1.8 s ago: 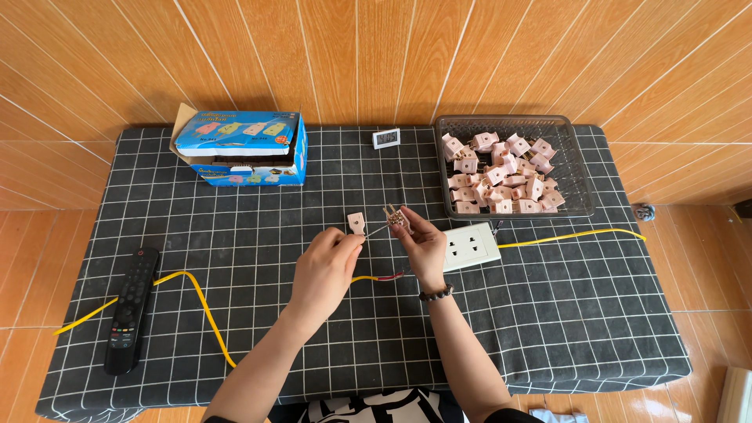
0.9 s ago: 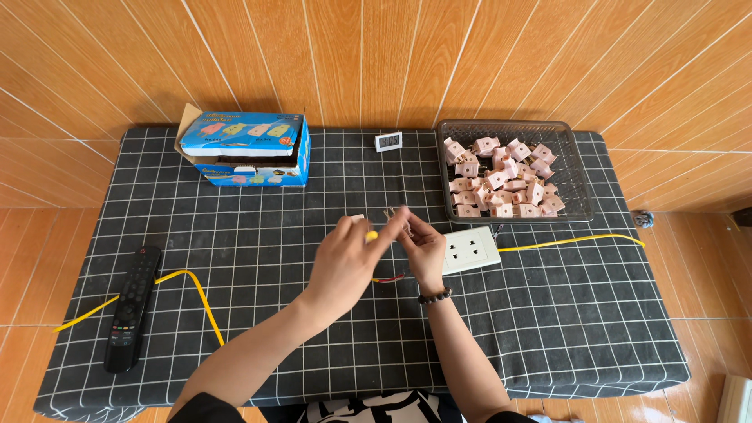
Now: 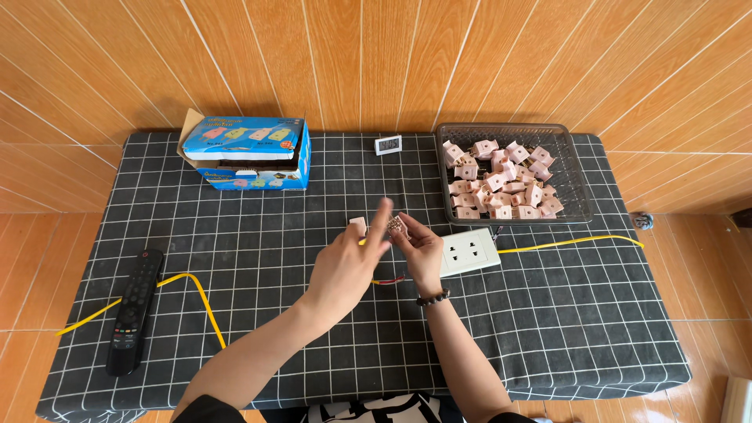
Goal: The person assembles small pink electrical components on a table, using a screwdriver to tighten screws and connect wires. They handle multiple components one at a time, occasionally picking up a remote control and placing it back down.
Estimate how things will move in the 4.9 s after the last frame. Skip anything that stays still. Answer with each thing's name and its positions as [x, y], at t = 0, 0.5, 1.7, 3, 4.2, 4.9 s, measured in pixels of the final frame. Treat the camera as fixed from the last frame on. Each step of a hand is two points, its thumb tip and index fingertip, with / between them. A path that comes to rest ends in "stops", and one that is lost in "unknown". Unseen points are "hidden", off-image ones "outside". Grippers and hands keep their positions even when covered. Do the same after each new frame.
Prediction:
yellow-handled screwdriver: [364, 241] hidden [305, 245] stops
black remote control: [135, 310] [135, 310] [130, 308] [88, 285] [79, 290] [89, 293]
left hand: [385, 243]/[388, 200] [364, 243]/[383, 212] [155, 293]/[125, 274] [109, 285]/[94, 257] [94, 279]/[75, 270] [105, 286]/[77, 273]

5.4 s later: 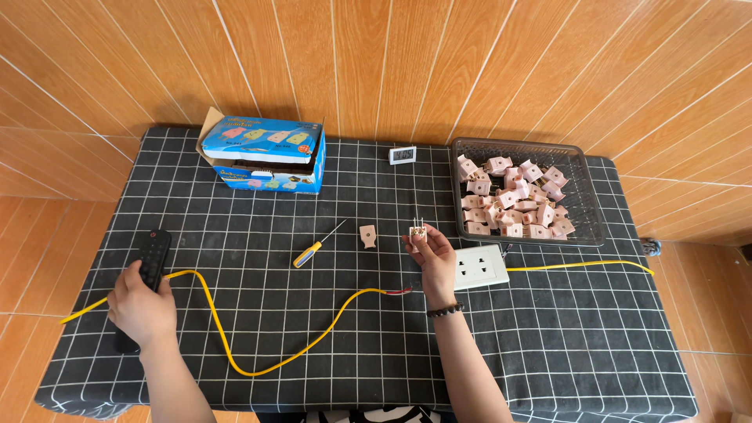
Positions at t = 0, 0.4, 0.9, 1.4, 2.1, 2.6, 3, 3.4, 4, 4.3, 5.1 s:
yellow-handled screwdriver: [315, 247] [315, 247] [315, 247] [315, 247] [315, 247] [315, 247] [315, 247] [315, 247] [321, 247] [339, 242] [394, 253]
pink plug with metal prongs: [418, 234] [411, 235] [409, 235] [402, 244] [399, 242] [439, 226] [485, 221] [466, 223] [433, 233] [426, 232] [418, 233]
pink plug cover: [368, 236] [368, 236] [373, 236] [397, 244] [395, 242] [438, 227] [484, 222] [465, 224] [433, 234] [426, 233] [417, 234]
left hand: [163, 280]/[136, 263] [262, 244]/[253, 227] [379, 249]/[379, 232] [401, 260]/[403, 246] [398, 260]/[401, 248] [373, 240]/[377, 234] [426, 268]/[430, 258] [408, 286]/[412, 283] [315, 258]/[311, 234] [326, 248]/[331, 237] [388, 268]/[393, 260]
right hand: [417, 237]/[421, 227] [413, 237]/[417, 228] [413, 240]/[412, 226] [409, 246]/[404, 231] [392, 254]/[398, 232] [435, 233]/[437, 221] [482, 228]/[485, 217] [465, 231]/[467, 220] [432, 238]/[433, 227] [423, 241]/[434, 222] [411, 245]/[426, 222]

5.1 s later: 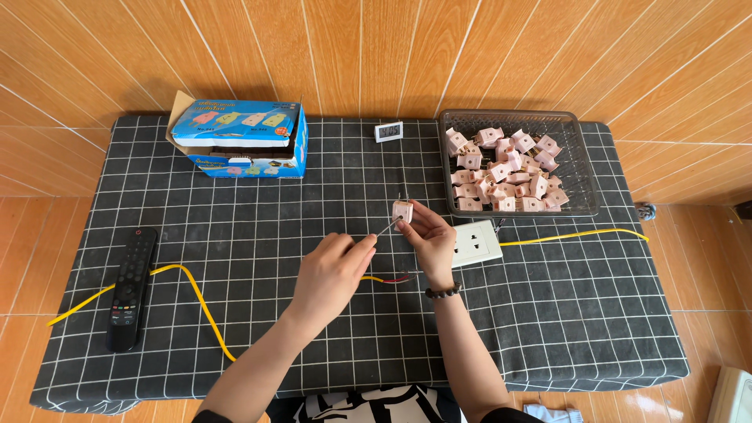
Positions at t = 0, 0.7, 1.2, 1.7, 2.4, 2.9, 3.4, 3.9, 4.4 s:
left hand: [371, 250]/[375, 242] [379, 240]/[412, 219] [380, 228]/[398, 199] [390, 242]/[418, 222] [384, 235]/[411, 210] [388, 243]/[423, 219] [385, 240]/[416, 211] [382, 231]/[394, 192] [388, 234]/[410, 213]

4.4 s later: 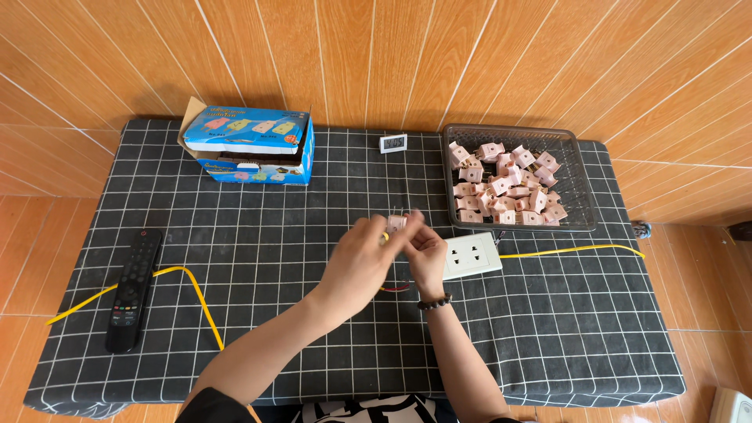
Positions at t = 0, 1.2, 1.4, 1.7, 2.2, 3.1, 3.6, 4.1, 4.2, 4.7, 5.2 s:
yellow-handled screwdriver: [385, 236] [383, 244] [362, 220] [362, 254] [367, 252] hidden hidden hidden hidden hidden [365, 257]
pink plug with metal prongs: [397, 223] [399, 223] [408, 219] [409, 220] [333, 202] [237, 131] hidden hidden hidden hidden hidden
pink plug cover: [397, 223] [399, 224] [408, 220] [408, 222] [333, 203] [237, 132] hidden hidden hidden hidden hidden
left hand: [392, 244]/[415, 223] [386, 244]/[408, 234] [361, 222]/[365, 198] [359, 262]/[364, 241] [368, 258]/[365, 249] [371, 258]/[363, 260] [362, 261]/[364, 261] [365, 259]/[368, 258] [367, 258]/[370, 256] [366, 260]/[370, 257] [366, 265]/[367, 252]
right hand: [393, 235]/[404, 217] [393, 232]/[406, 213] [404, 226]/[417, 209] [403, 225]/[415, 209] [331, 206]/[331, 195] [228, 125]/[239, 113] [210, 156]/[238, 137] [210, 153]/[241, 147] [208, 153]/[239, 155] [183, 213]/[216, 175] [468, 183]/[460, 171]

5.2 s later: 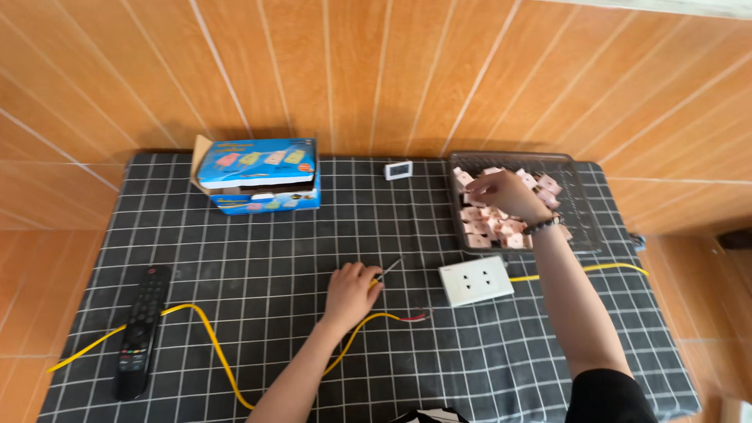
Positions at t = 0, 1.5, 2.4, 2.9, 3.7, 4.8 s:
yellow-handled screwdriver: [378, 278] [352, 252] [399, 279] [402, 274] [376, 263] [365, 262]
left hand: [380, 286]/[380, 273] [358, 267]/[345, 248] [394, 294]/[396, 282] [388, 290]/[400, 283] [378, 271]/[373, 261] [365, 271]/[358, 263]
right hand: [473, 199]/[463, 188] [436, 247]/[420, 230] [432, 264]/[412, 250] [428, 261]/[411, 249] [425, 254]/[415, 242] [415, 256]/[402, 247]

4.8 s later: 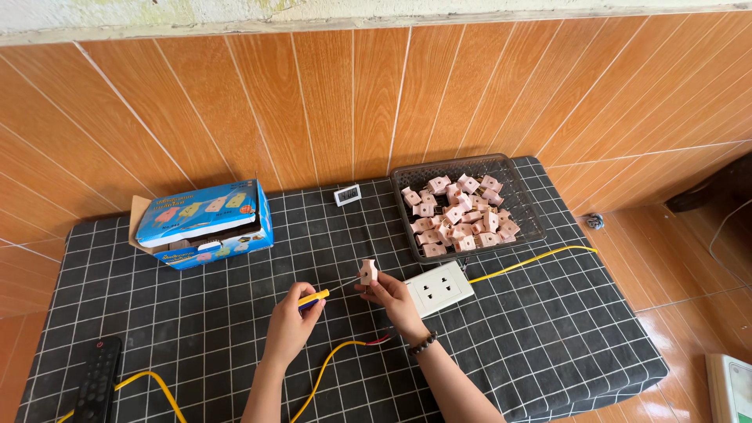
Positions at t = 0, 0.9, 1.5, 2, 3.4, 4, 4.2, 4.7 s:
yellow-handled screwdriver: [322, 295] [323, 295] [323, 295] [323, 294] [325, 291] [335, 292] [339, 295] [337, 298]
left hand: [323, 304]/[315, 297] [324, 304]/[316, 298] [324, 304]/[316, 298] [324, 304]/[316, 298] [325, 302]/[321, 294] [334, 305]/[328, 290] [341, 306]/[334, 292] [340, 306]/[334, 294]
right hand: [371, 282]/[360, 274] [369, 283]/[359, 275] [369, 283]/[359, 274] [370, 283]/[359, 274] [375, 279]/[368, 266] stops

